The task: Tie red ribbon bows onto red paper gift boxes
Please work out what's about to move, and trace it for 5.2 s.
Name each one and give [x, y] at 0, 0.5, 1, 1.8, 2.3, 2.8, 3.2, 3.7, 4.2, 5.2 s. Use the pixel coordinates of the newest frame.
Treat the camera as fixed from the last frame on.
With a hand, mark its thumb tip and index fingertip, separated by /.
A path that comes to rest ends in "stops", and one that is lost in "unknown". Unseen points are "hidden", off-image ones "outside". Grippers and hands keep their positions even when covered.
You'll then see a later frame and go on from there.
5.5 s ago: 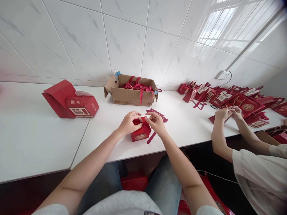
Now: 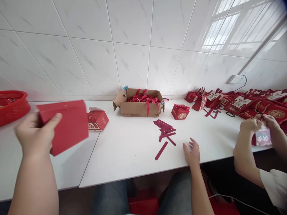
plain red tapered gift box: [66, 125] [146, 127] [146, 126] [146, 126] [146, 126] [146, 126] [146, 126] [146, 126] [146, 126] [145, 117]
dark red handle strap: hidden hidden hidden hidden hidden [154, 102] [157, 101] [196, 120] [168, 132] [150, 119]
left hand: [63, 114]/[53, 112] [145, 125]/[142, 119] [136, 107]/[133, 98] [133, 118]/[134, 116] [131, 119]/[133, 117] [132, 118]/[134, 117] [132, 118]/[134, 117] [134, 114]/[133, 112] [144, 118]/[143, 111] [147, 108]/[142, 103]
right hand: [184, 143]/[189, 138] [185, 143]/[189, 138] [185, 143]/[189, 138] [179, 124]/[178, 121] [148, 104]/[149, 104] [156, 101]/[155, 100] [159, 99]/[160, 98] [223, 110]/[234, 102] [165, 130]/[163, 131] [150, 116]/[149, 115]

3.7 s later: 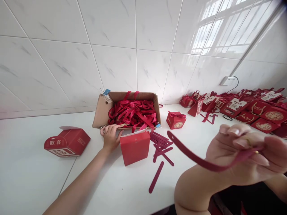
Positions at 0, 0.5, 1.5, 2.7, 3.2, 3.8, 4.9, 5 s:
plain red tapered gift box: [135, 148] [135, 148] [134, 135] [133, 134] [134, 137] stops
dark red handle strap: [209, 165] [163, 164] [140, 139] [135, 138] [133, 136] [133, 136] [130, 138] [127, 139]
left hand: [121, 130]/[121, 127] [130, 142]/[130, 129] [135, 124]/[129, 117] [132, 126]/[129, 120] [133, 127]/[128, 130] [133, 128]/[133, 127] stops
right hand: [260, 156]/[284, 143] [159, 161]/[157, 163] [139, 135]/[138, 134] [136, 133]/[134, 132] [134, 130]/[135, 129] [135, 133]/[135, 130] [133, 130]/[135, 130] [133, 130]/[135, 130]

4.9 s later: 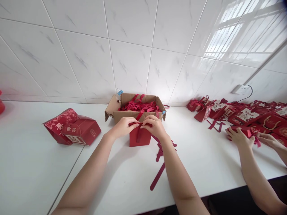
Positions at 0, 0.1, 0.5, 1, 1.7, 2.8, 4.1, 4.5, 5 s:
dark red handle strap: [138, 133] [135, 134] [134, 135] [134, 134] [134, 134] [135, 136] [138, 127] [135, 136] [135, 133]
left hand: [140, 124]/[141, 125] [140, 124]/[141, 125] [140, 124]/[141, 126] [140, 125]/[141, 126] [140, 125]/[141, 125] [140, 127]/[143, 125] [144, 130]/[140, 127] [143, 128]/[140, 127] [140, 128]/[141, 127]

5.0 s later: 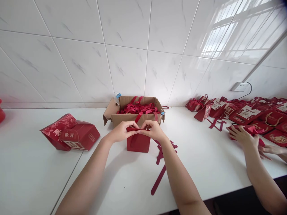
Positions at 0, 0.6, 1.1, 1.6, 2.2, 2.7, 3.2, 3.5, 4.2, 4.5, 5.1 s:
dark red handle strap: [133, 136] [136, 135] [140, 132] [142, 126] [138, 139] [139, 144] [130, 140] [132, 135] [132, 136] [128, 132] [132, 135]
left hand: [139, 132]/[139, 131] [138, 130]/[139, 129] [138, 129]/[139, 131] [136, 129]/[137, 131] [135, 134]/[136, 134] [138, 139]/[137, 140] [131, 137]/[130, 138] [133, 128]/[131, 129] [133, 126]/[131, 126] [127, 123]/[125, 123] [134, 124]/[134, 125]
right hand: [137, 133]/[142, 132] [140, 131]/[142, 130] [143, 131]/[141, 130] [145, 127]/[144, 128] [140, 134]/[139, 134] [140, 138]/[141, 140] [139, 132]/[142, 125] [140, 136]/[141, 129] [142, 135]/[138, 133] [141, 130]/[138, 130] [140, 125]/[139, 127]

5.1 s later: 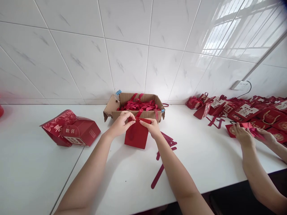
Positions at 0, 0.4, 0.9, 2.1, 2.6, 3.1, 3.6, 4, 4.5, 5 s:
plain red tapered gift box: [137, 134] [136, 134] [135, 135] [144, 128] [146, 128] [132, 140] [137, 136] [138, 137] [138, 132] [138, 131]
dark red handle strap: [133, 131] [136, 125] hidden hidden [126, 120] [122, 127] [128, 129] [130, 131] [132, 133] [130, 133]
left hand: [135, 121]/[134, 122] [138, 122]/[138, 123] [136, 121]/[136, 122] [143, 135]/[139, 114] [126, 120]/[121, 122] [124, 120]/[127, 121] [135, 128]/[139, 128] [136, 129]/[139, 128] [133, 133]/[138, 130] [135, 130]/[138, 132]
right hand: [140, 121]/[139, 124] [141, 119]/[142, 127] [139, 121]/[139, 127] [146, 124]/[145, 124] [147, 120]/[147, 121] [134, 144]/[134, 141] [136, 138]/[136, 136] [136, 136]/[138, 135] [139, 132]/[141, 132] [139, 133]/[137, 127]

